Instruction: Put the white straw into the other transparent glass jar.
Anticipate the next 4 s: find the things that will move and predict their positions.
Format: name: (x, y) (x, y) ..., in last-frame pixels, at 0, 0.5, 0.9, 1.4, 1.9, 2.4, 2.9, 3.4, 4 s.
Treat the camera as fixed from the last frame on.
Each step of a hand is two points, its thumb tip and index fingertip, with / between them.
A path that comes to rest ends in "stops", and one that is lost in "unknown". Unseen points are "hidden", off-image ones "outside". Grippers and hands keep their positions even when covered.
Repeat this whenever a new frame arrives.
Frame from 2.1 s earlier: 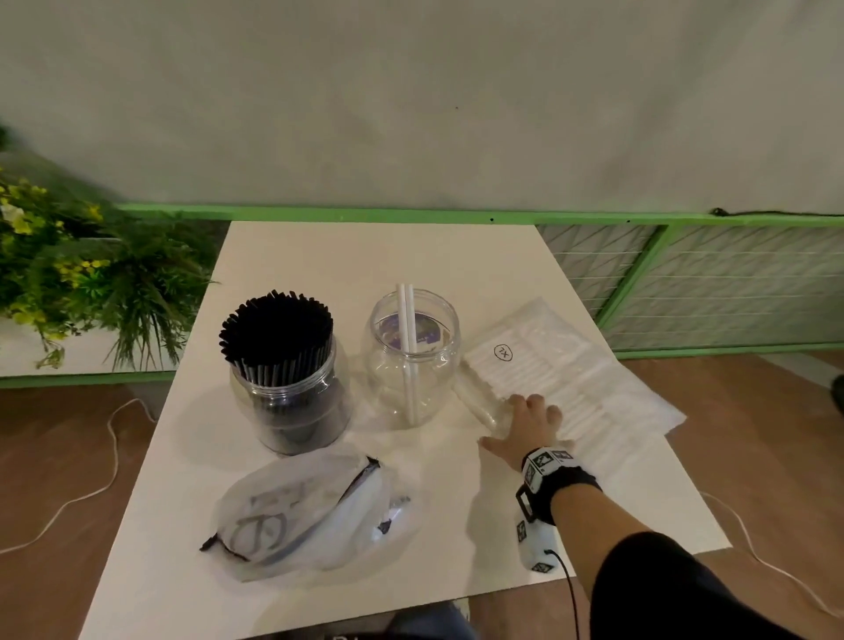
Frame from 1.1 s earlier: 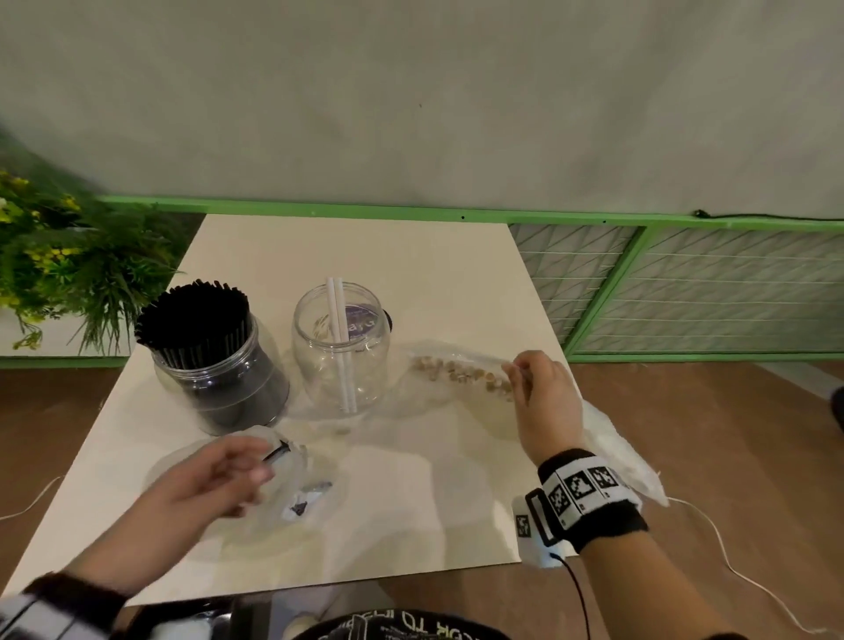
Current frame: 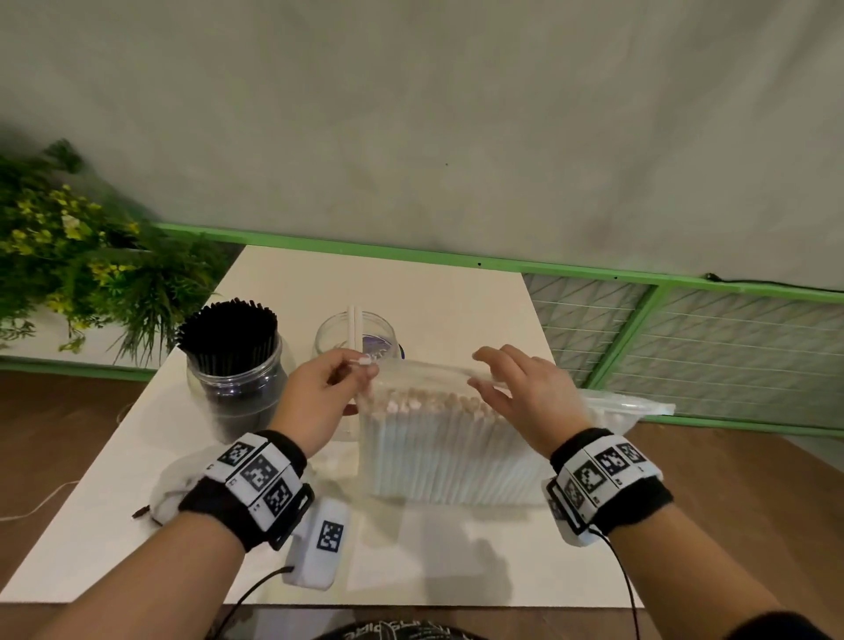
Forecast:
clear plastic bag of white straws: (462, 435) (451, 438) (472, 432) (441, 424) (456, 421) (474, 427) (488, 369) (463, 320) (453, 365)
large bundle of white straws: (448, 446) (439, 448) (427, 452) (442, 437) (452, 432) (474, 437) (488, 375) (469, 334) (458, 378)
left hand: (368, 367)/(372, 367) (352, 355)/(358, 358) (351, 363)/(354, 370) (313, 345)/(321, 352) (316, 345)/(325, 351) (455, 413)/(480, 323) (453, 358)/(443, 345) (418, 369)/(397, 327) (406, 391)/(396, 382)
right hand: (474, 375)/(478, 360) (447, 361)/(459, 352) (354, 364)/(359, 363) (540, 347)/(539, 347) (600, 349)/(592, 344) (607, 362)/(597, 359) (601, 406)/(654, 406) (548, 337)/(547, 326) (535, 359)/(544, 341)

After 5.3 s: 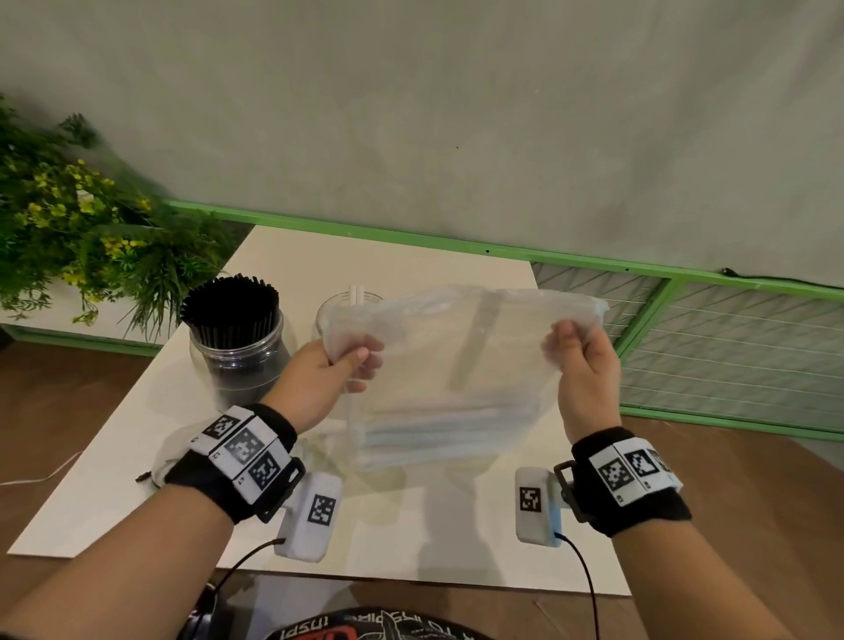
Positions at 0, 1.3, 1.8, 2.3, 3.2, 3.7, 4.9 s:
clear plastic bag of white straws: (455, 376) (446, 383) (417, 417) (436, 395) (384, 359) (215, 345) (205, 409)
large bundle of white straws: (446, 429) (425, 428) (417, 444) (423, 419) (367, 377) (169, 351) (171, 422)
left hand: (361, 349)/(379, 347) (386, 356)/(384, 351) (368, 356)/(378, 346) (348, 383)/(345, 365) (294, 373)/(283, 340) (37, 303)/(8, 302) (53, 400)/(37, 403)
right hand: (565, 325)/(555, 326) (428, 359)/(500, 261) (432, 414)/(437, 421) (451, 390)/(460, 401) (414, 324)/(402, 341) (283, 347)/(272, 348) (285, 399)/(287, 411)

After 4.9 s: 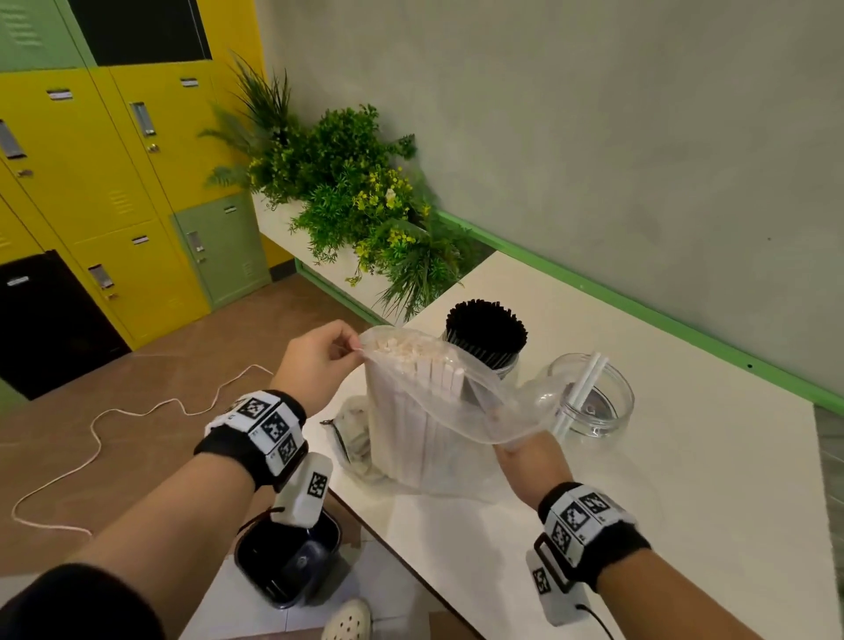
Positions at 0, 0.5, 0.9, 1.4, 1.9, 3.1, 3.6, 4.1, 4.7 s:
clear plastic bag of white straws: (442, 412) (525, 410) (518, 433) (527, 443) (562, 471) (546, 470) (538, 475) (539, 459) (535, 444)
large bundle of white straws: (415, 409) (501, 401) (493, 433) (506, 438) (544, 451) (516, 449) (509, 462) (518, 437) (514, 423)
left hand: (361, 356)/(356, 355) (441, 341)/(438, 338) (452, 384)/(440, 393) (462, 406)/(464, 372) (483, 438)/(509, 439) (513, 394)/(534, 412) (509, 403)/(529, 425) (480, 404)/(469, 422) (490, 448)/(492, 401)

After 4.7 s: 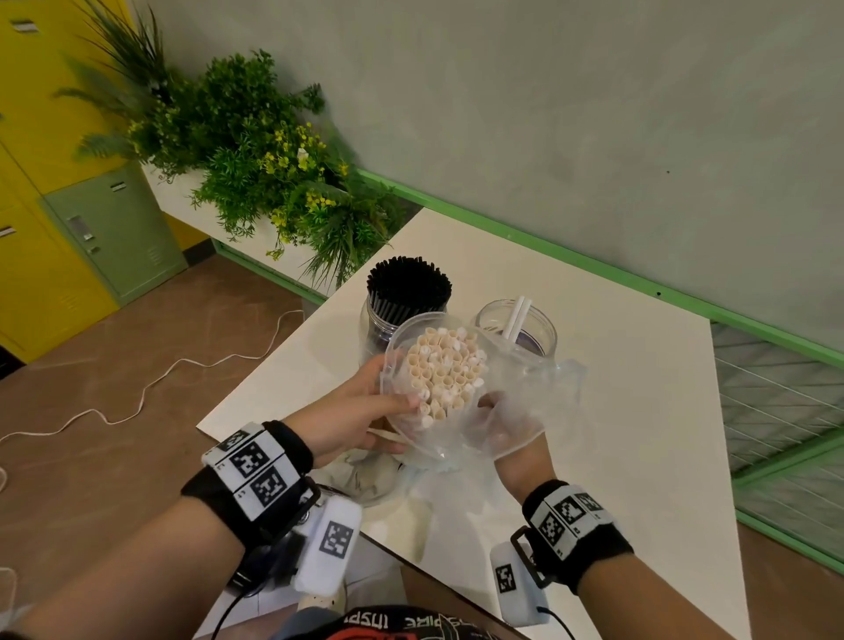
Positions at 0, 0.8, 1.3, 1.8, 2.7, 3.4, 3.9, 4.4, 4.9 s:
clear plastic bag of white straws: (464, 393) (457, 401) (496, 413) (478, 428) (415, 444) (417, 439) (424, 436) (420, 447) (442, 459)
large bundle of white straws: (442, 376) (437, 381) (460, 390) (468, 396) (428, 402) (428, 389) (428, 362) (423, 376) (454, 413)
left hand: (418, 404)/(417, 358) (398, 433)/(377, 325) (476, 414)/(478, 347) (480, 416)/(476, 360) (406, 348)/(415, 373) (374, 337)/(380, 333) (426, 408)/(415, 343) (417, 391)/(395, 287) (486, 410)/(493, 398)

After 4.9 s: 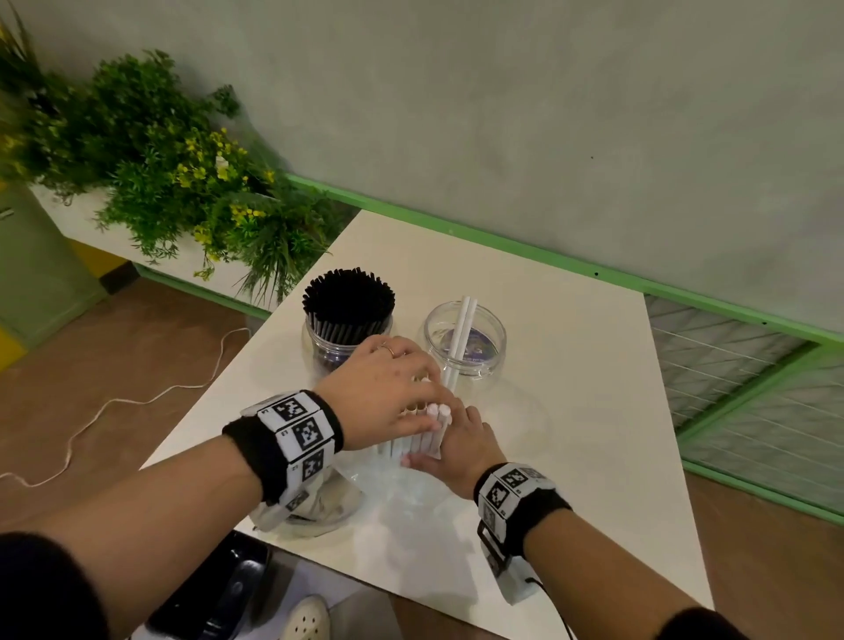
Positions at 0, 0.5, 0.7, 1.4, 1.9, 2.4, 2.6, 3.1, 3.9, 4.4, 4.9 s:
clear plastic bag of white straws: (406, 475) (409, 481) (406, 484) (428, 491) (433, 494) (424, 497) (429, 494) (387, 485) (399, 468) stops
large bundle of white straws: (411, 429) (418, 434) (419, 434) (421, 437) (423, 443) (426, 448) (421, 440) (395, 429) stops
small bunch of white straws: hidden hidden hidden hidden hidden hidden hidden hidden (445, 417) (450, 404) (486, 322)
left hand: (442, 425)/(448, 409) (453, 406)/(450, 395) (454, 403)/(449, 392) (453, 402)/(450, 390) (456, 406)/(453, 395) (465, 409)/(462, 399) (453, 403)/(450, 393) (432, 394)/(434, 385) (419, 412)/(427, 371) (421, 385)/(417, 383) (416, 377)/(412, 378)
right hand: (400, 457)/(424, 409) (422, 498)/(428, 457) (426, 508)/(424, 472) (455, 489)/(447, 465) (460, 477)/(476, 450) (441, 503)/(457, 423) (447, 467)/(466, 422) (406, 487)/(439, 422) (420, 421)/(427, 397) (431, 388)/(434, 383) (502, 274)/(532, 222)

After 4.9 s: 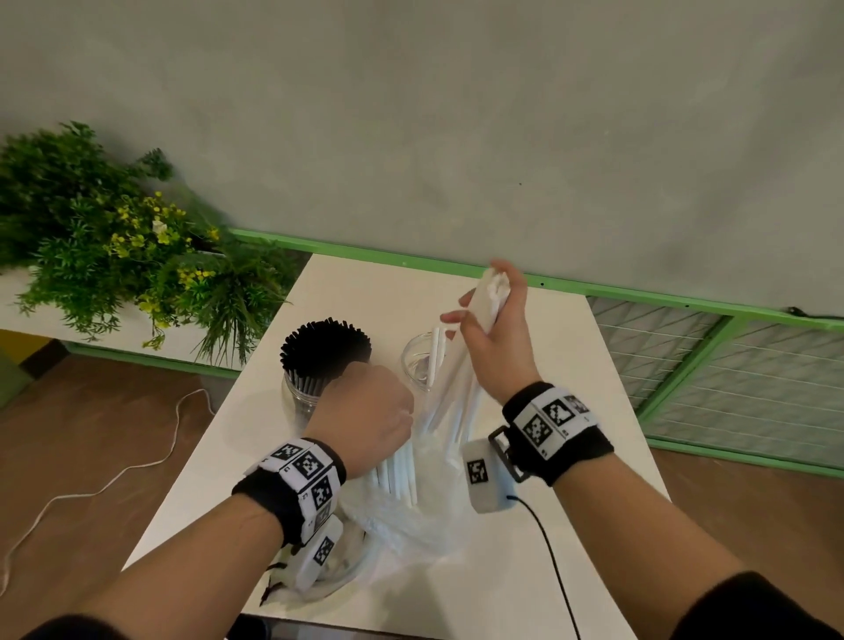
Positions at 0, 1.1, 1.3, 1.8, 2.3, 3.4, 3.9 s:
large bundle of white straws: (393, 468) (387, 475) (387, 476) (389, 474) (389, 475) (394, 478) (404, 482)
small bunch of white straws: (464, 356) (442, 373) (440, 367) (428, 371) (439, 372) (448, 364) (448, 364)
left hand: (407, 417)/(402, 418) (395, 424)/(395, 421) (394, 423)/(394, 421) (393, 423)/(393, 422) (395, 423)/(395, 420) (415, 431)/(408, 399) (400, 434)/(410, 410)
right hand: (471, 310)/(490, 263) (454, 335)/(466, 313) (469, 329)/(459, 304) (420, 343)/(424, 320) (444, 324)/(442, 317) (390, 457)/(387, 390) (404, 445)/(414, 434)

